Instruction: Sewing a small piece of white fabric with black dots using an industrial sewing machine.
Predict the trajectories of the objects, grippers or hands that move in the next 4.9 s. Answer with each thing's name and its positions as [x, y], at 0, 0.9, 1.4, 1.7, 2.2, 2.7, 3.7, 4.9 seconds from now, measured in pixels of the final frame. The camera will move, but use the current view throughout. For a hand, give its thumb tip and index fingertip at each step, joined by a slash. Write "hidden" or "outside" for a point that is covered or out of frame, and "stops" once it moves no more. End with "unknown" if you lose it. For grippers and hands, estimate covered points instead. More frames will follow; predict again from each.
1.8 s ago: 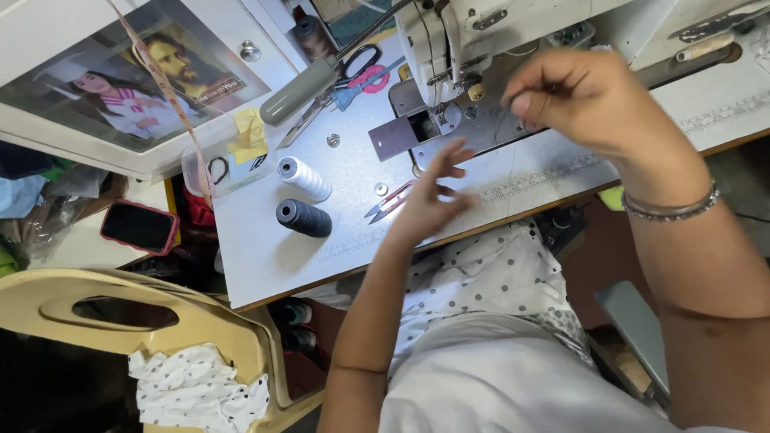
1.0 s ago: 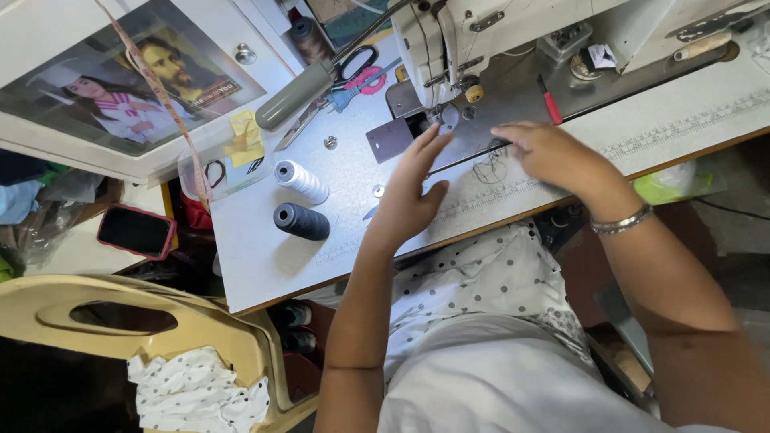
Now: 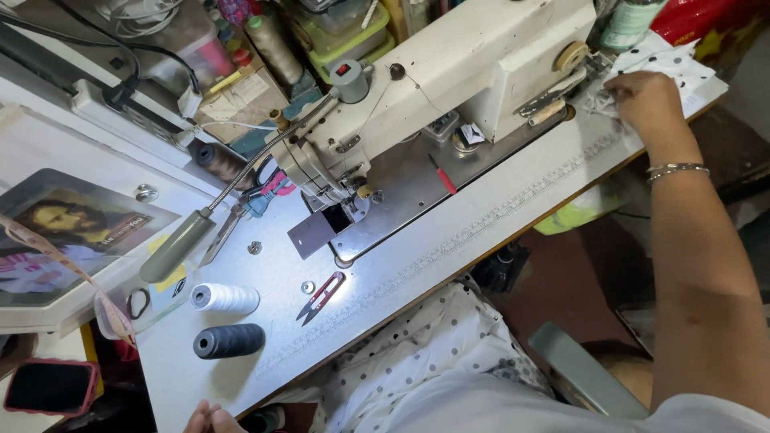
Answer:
black thread spool: [229, 342] [234, 341] [227, 387] [225, 386] [224, 383] [245, 362] [271, 149] [252, 164]
large black-handled shears: [237, 212] [237, 212] [237, 212] [237, 220] [253, 223] [254, 245] stops
left hand: [232, 386]/[206, 393] [275, 340]/[201, 348] [257, 365]/[209, 372] [256, 366]/[203, 372] [255, 364]/[202, 369] [267, 361]/[224, 354] [235, 306]/[232, 293] [237, 302]/[227, 299]
right hand: [624, 89]/[604, 84] [505, 219]/[489, 212] [281, 236]/[274, 224] [270, 217]/[263, 199] [289, 217]/[270, 205] [263, 344]/[235, 315] [286, 159]/[269, 138] [282, 256]/[275, 247]

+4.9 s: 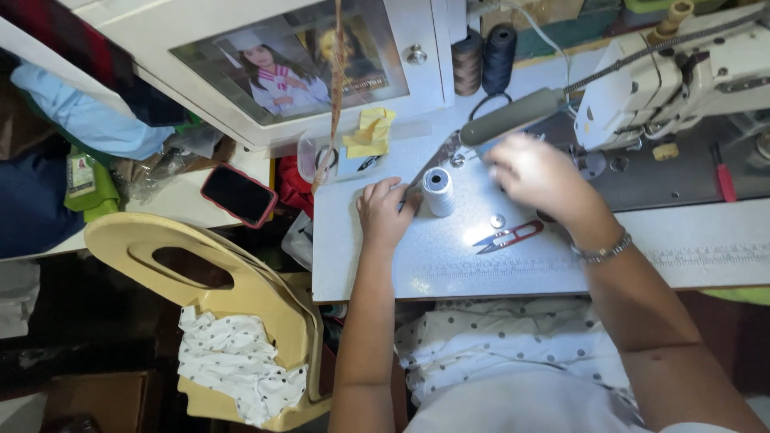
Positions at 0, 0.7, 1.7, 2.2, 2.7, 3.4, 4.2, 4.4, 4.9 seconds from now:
white thread spool: [438, 191] [438, 191] [568, 237] [695, 266] outside outside outside outside [749, 293]
small metal bobbin: [497, 221] [517, 220] hidden hidden hidden hidden hidden hidden hidden
left hand: [420, 195]/[407, 188] [438, 223]/[405, 206] [578, 265]/[557, 211] [605, 266]/[623, 260] [673, 274]/[675, 289] [758, 259]/[769, 243] outside outside outside
right hand: [500, 170]/[493, 159] [516, 228]/[511, 209] [618, 254]/[604, 246] [702, 263]/[704, 254] outside outside outside outside [724, 294]/[747, 287]

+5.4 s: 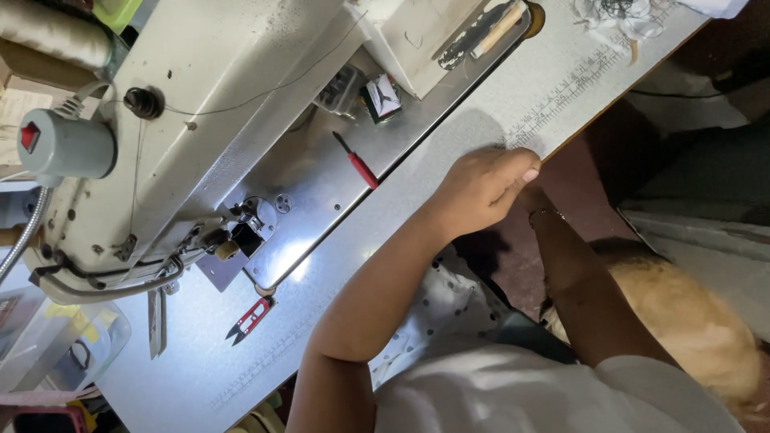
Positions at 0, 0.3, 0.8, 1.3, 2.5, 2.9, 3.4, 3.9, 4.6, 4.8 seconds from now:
small metal bobbin: hidden hidden hidden hidden hidden [268, 321] [250, 309] [248, 310] [253, 303] [252, 313]
left hand: [535, 171]/[534, 175] [530, 171]/[534, 173] [532, 177]/[540, 178] [511, 211]/[515, 211] [254, 330]/[260, 330] [229, 339]/[234, 322] [252, 314]/[242, 296] [265, 304]/[250, 291] [260, 311]/[245, 296] [253, 315]/[244, 305]
right hand: [497, 187]/[512, 158] [507, 221]/[518, 189] [499, 223]/[503, 192] [531, 221]/[524, 214] [271, 355]/[270, 348] [269, 328]/[265, 319] [270, 320]/[255, 322] [253, 324]/[241, 315] [262, 296]/[273, 294] [260, 302]/[270, 300]

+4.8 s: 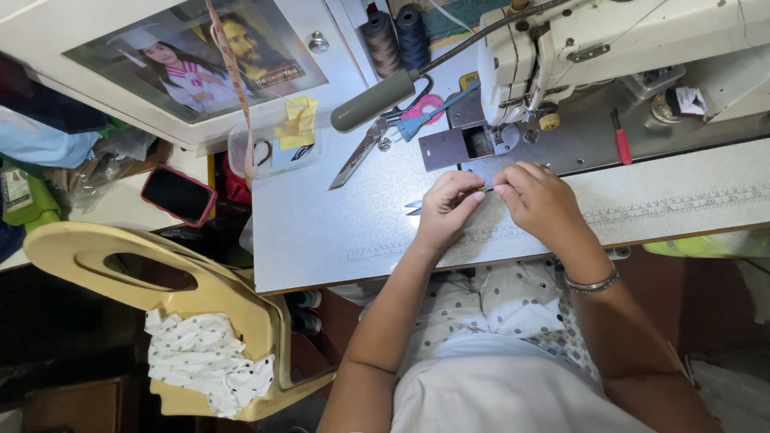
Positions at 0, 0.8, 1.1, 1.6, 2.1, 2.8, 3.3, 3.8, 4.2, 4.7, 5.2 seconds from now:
small metal bobbin: [484, 189] [484, 209] [502, 228] [483, 238] [501, 276] [489, 305] [519, 315] [522, 307] [538, 330] [554, 353] [513, 318]
left hand: [483, 191]/[483, 178] [487, 217]/[474, 195] [500, 237]/[483, 215] [488, 245]/[476, 233] [504, 278]/[496, 267] [486, 311]/[483, 298] [513, 321]/[506, 309] [524, 316]/[525, 305] [543, 333]/[534, 320] [551, 348]/[544, 337] [515, 322]/[505, 313]
right hand: [499, 184]/[500, 189] [503, 236]/[498, 236] [510, 216]/[506, 219] [503, 262]/[497, 265] [513, 247]/[505, 250] [495, 295]/[499, 301] [524, 273]/[520, 277] [540, 317]/[541, 320] [549, 314]/[549, 319] [545, 307]/[543, 307] [529, 327]/[530, 324]

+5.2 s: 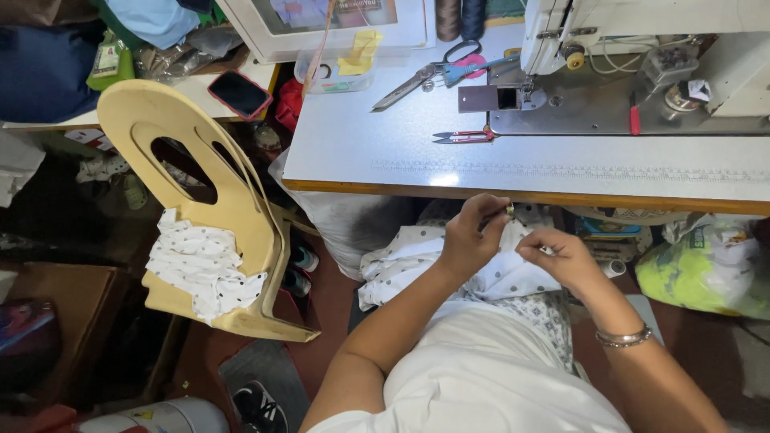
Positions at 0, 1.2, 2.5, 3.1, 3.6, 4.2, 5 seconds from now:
small metal bobbin: [509, 210] [524, 242] [518, 236] [526, 233] [520, 236] [529, 243] [519, 238]
left hand: [510, 217]/[503, 203] [524, 244]/[524, 232] [522, 245]/[523, 228] [528, 242]/[521, 224] [523, 241]/[519, 226] [528, 249]/[515, 228] [518, 241]/[519, 232]
right hand: [520, 245]/[521, 244] [537, 233]/[535, 234] [531, 251]/[531, 252] [529, 256]/[528, 258] [527, 255]/[526, 255] [534, 249]/[531, 248] [523, 261]/[521, 266]

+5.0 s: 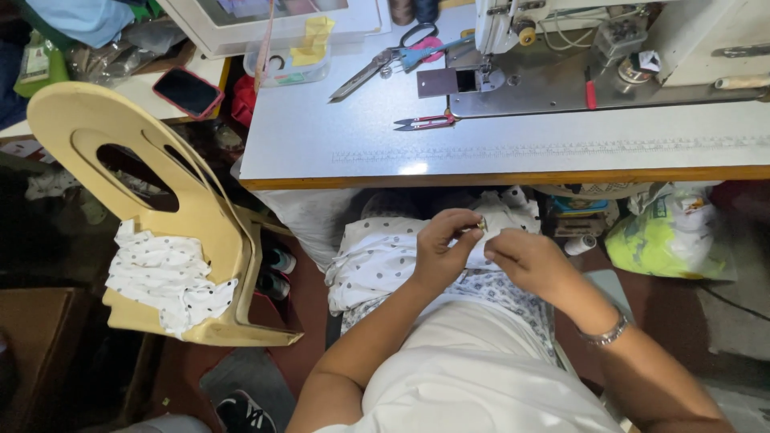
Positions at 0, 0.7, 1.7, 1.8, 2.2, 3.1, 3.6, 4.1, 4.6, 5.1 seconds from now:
small metal bobbin: [482, 225] [498, 246] [496, 245] [498, 241] [487, 237] [494, 247] [492, 240] [476, 231] [497, 244] [478, 231]
left hand: [483, 228]/[482, 219] [497, 242]/[496, 234] [495, 244]/[496, 239] [496, 241]/[497, 237] [489, 238]/[492, 235] [492, 249]/[495, 248] [487, 245]/[491, 242] [480, 237]/[483, 236] [492, 245]/[496, 244] [481, 235]/[483, 234]
right hand: [490, 247]/[489, 253] [500, 227]/[498, 226] [504, 230]/[498, 227] [501, 235]/[496, 229] [496, 242]/[492, 242] [502, 237]/[497, 238] [495, 245]/[493, 244] [499, 253]/[494, 253] [496, 237]/[493, 238] [492, 254]/[491, 254]

